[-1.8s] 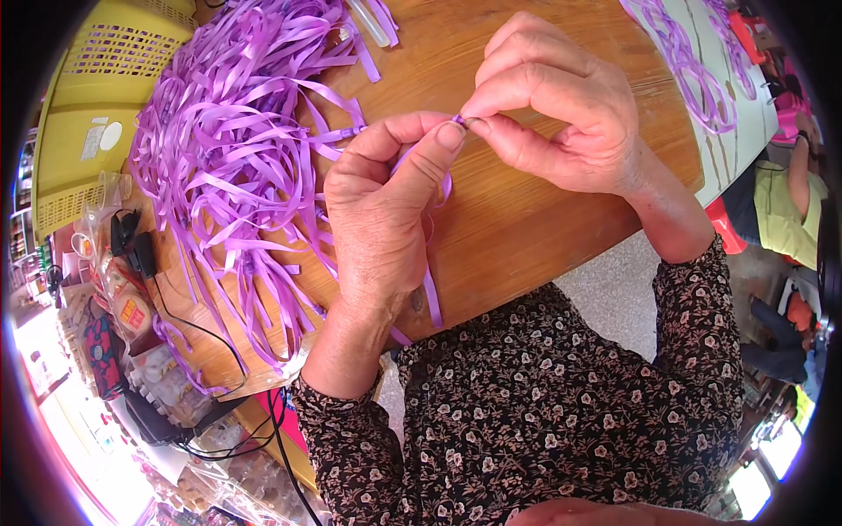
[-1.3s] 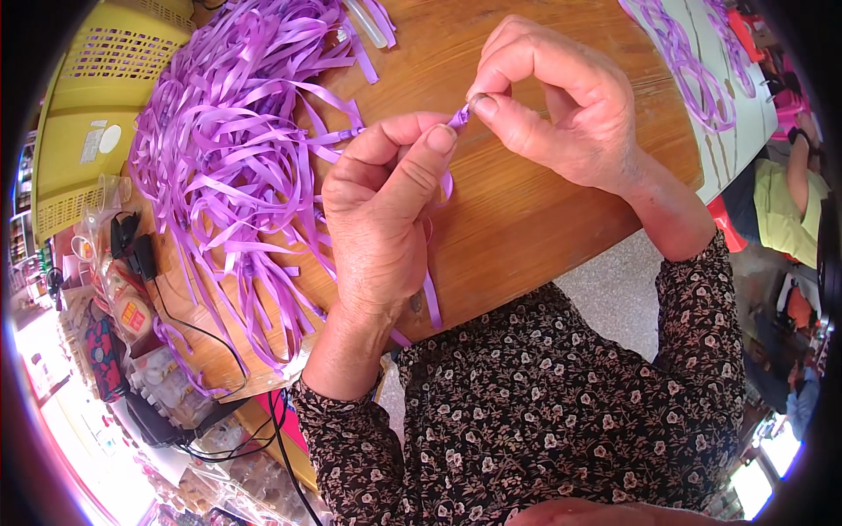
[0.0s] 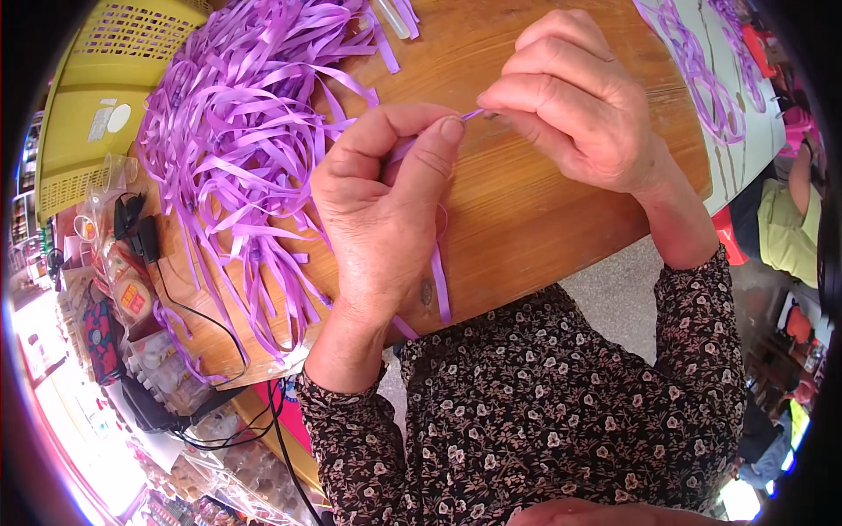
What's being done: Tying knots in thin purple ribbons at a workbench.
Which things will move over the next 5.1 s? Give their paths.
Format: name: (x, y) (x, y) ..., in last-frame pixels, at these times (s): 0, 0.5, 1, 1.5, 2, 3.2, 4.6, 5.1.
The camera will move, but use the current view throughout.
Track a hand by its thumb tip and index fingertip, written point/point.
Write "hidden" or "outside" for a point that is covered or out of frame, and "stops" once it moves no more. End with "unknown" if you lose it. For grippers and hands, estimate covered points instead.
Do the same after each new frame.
purple ribbon with plastic clasp: (471, 114) (461, 30) (446, 65) (467, 119) outside (396, 127) (455, 162) (454, 172)
left hand: (450, 125)/(448, 118) (396, 104)/(394, 93) (391, 110)/(393, 98) (441, 127)/(438, 130) (192, 200)/(190, 193) (175, 201)/(173, 175) (444, 179)/(427, 125) (437, 181)/(440, 167)
right hand: (526, 119)/(511, 90) outside unknown

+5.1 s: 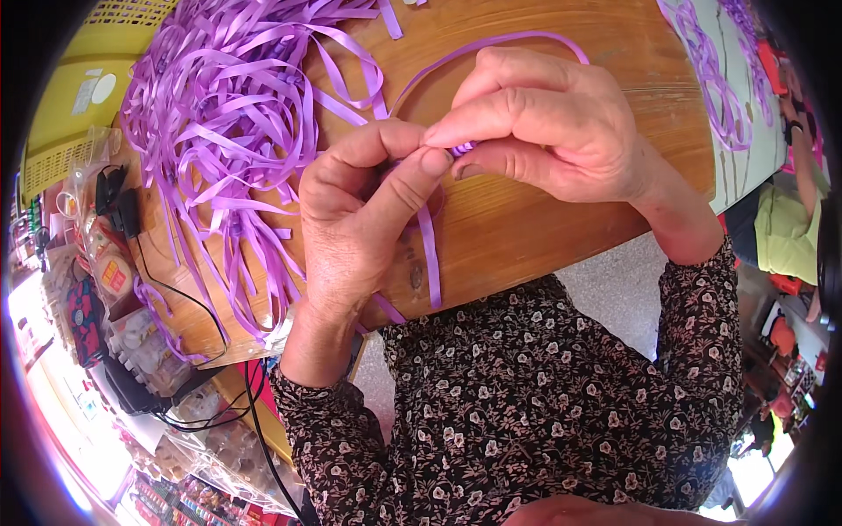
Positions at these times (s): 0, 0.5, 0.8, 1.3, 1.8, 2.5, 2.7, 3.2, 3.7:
purple ribbon with plastic clasp: (459, 149) (469, 162) (446, 125) (432, 123) (445, 127) (443, 123) (416, 119) (417, 118) (424, 121)
left hand: (438, 157)/(443, 142) (446, 178)/(445, 172) (424, 152)/(425, 138) (412, 139)/(415, 125) (428, 150)/(429, 125) (426, 138)/(436, 124) (403, 139)/(404, 119) (404, 140)/(404, 119) (416, 145)/(411, 120)
right hand: (465, 169)/(445, 140) (470, 179)/(461, 144) (452, 146)/(439, 118) (489, 111)/(458, 74) (503, 110)/(501, 91) (474, 116)/(467, 109) (466, 140)/(440, 112) (482, 106)/(460, 66) (471, 127)/(448, 103)

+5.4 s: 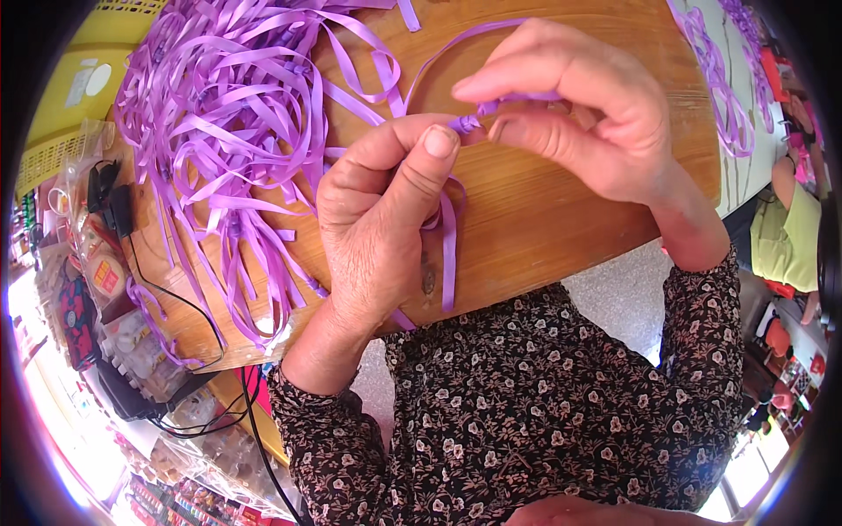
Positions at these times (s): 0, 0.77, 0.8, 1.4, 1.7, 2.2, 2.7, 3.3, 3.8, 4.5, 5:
purple ribbon with plastic clasp: (467, 122) (469, 127) (471, 128) (487, 158) (501, 199) (513, 196) (491, 142) (470, 134) (476, 134) stops
left hand: (435, 137)/(459, 130) (430, 124)/(453, 122) (434, 125)/(457, 124) (465, 156)/(460, 165) (482, 180)/(484, 202) (486, 201)/(490, 213) (465, 161)/(472, 139) (448, 146)/(453, 123) (454, 149)/(457, 128) (456, 149)/(465, 130) (453, 149)/(465, 131)
right hand: (497, 124)/(478, 93) (488, 149)/(467, 108) (488, 150)/(466, 109) (490, 173)/(484, 138) (504, 220)/(512, 179) (507, 226)/(512, 185) (500, 173)/(495, 127) (507, 144)/(492, 118) (510, 124)/(505, 112) (544, 107)/(557, 94) (535, 130)/(544, 106)

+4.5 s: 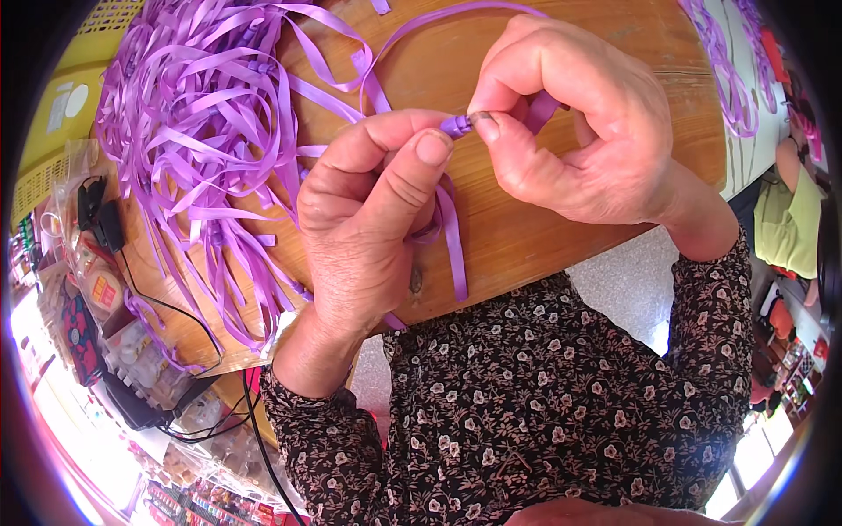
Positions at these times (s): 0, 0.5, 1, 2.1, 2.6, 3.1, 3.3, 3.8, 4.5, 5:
purple ribbon with plastic clasp: (457, 125) (457, 131) (453, 128) (470, 178) (456, 149) (457, 122) (454, 111) (442, 125) (437, 115) (446, 128)
left hand: (434, 143)/(443, 120) (430, 143)/(443, 121) (427, 143)/(440, 124) (451, 177)/(455, 172) (435, 162)/(443, 156) (430, 155)/(438, 132) (432, 149)/(432, 121) (417, 134)/(429, 113) (420, 141)/(426, 116) (457, 155)/(444, 118)
right hand: (530, 92)/(546, 76) (521, 119)/(532, 90) (490, 120)/(492, 109) (485, 194)/(470, 151) (499, 163)/(473, 111) (564, 143)/(532, 86) (521, 99)/(484, 63) (474, 127)/(437, 99) (510, 91)/(473, 57) (479, 112)/(444, 83)

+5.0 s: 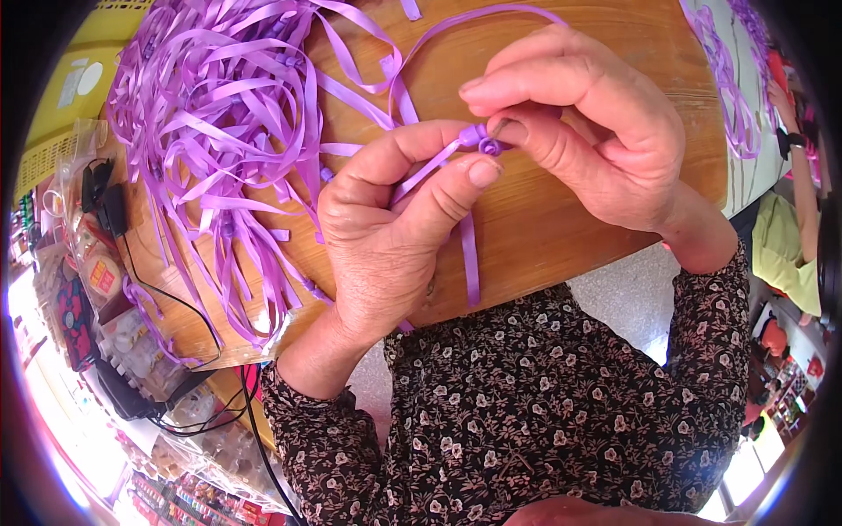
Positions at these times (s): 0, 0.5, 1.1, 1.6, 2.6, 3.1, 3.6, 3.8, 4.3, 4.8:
purple ribbon with plastic clasp: (475, 137) (486, 141) (461, 123) (462, 125) (473, 133) (484, 152) (490, 152) stops
left hand: (482, 163)/(471, 126) (486, 157)/(476, 125) (444, 141)/(461, 124) (441, 145)/(453, 119) (453, 152)/(460, 123) (462, 166)/(465, 136) (475, 171)/(482, 149) (471, 163)/(487, 147) (474, 162)/(496, 146) (468, 167)/(485, 144)
right hand: (506, 124)/(480, 93) (491, 114)/(453, 82) (505, 138)/(486, 96) (505, 129)/(481, 104) (512, 144)/(494, 117) (520, 152)/(509, 130) (520, 163)/(510, 138) (518, 163)/(507, 136) (512, 172)/(508, 144) (515, 157)/(514, 136)

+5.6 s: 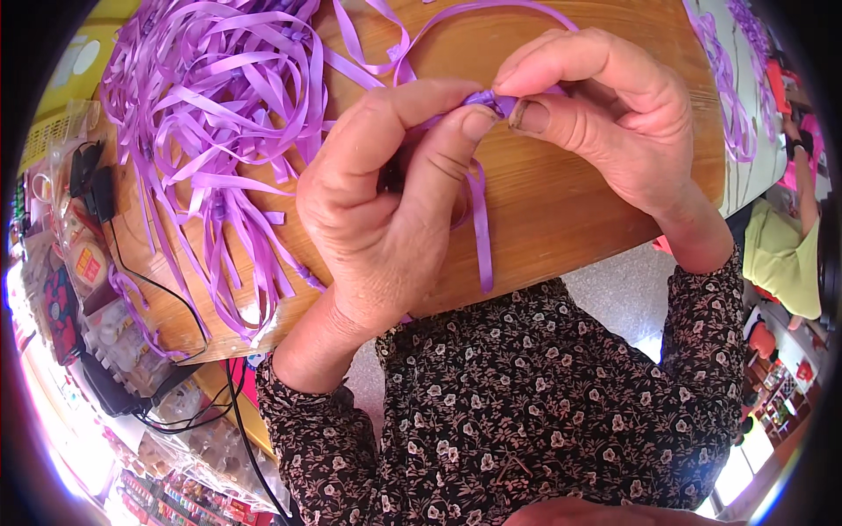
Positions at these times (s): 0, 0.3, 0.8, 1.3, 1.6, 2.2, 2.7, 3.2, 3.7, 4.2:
purple ribbon with plastic clasp: (489, 101) (493, 109) (497, 106) (501, 118) (495, 125) (512, 148) (504, 126) (508, 125) (515, 139) (516, 158)
left hand: (457, 123)/(460, 84) (464, 127)/(471, 101) (472, 130)/(468, 117) (471, 134)/(476, 117) (473, 142)/(472, 128) (481, 155)/(484, 138) (479, 138)/(486, 127) (478, 141)/(483, 121) (492, 148)/(498, 126) (472, 185)/(492, 140)
right hand: (527, 120)/(513, 90) (528, 122)/(509, 96) (528, 118)/(507, 77) (526, 120)/(512, 100) (522, 127)/(508, 103) (536, 154)/(530, 125) (529, 138)/(514, 107) (539, 138)/(514, 81) (547, 155)/(521, 97) (527, 177)/(532, 141)

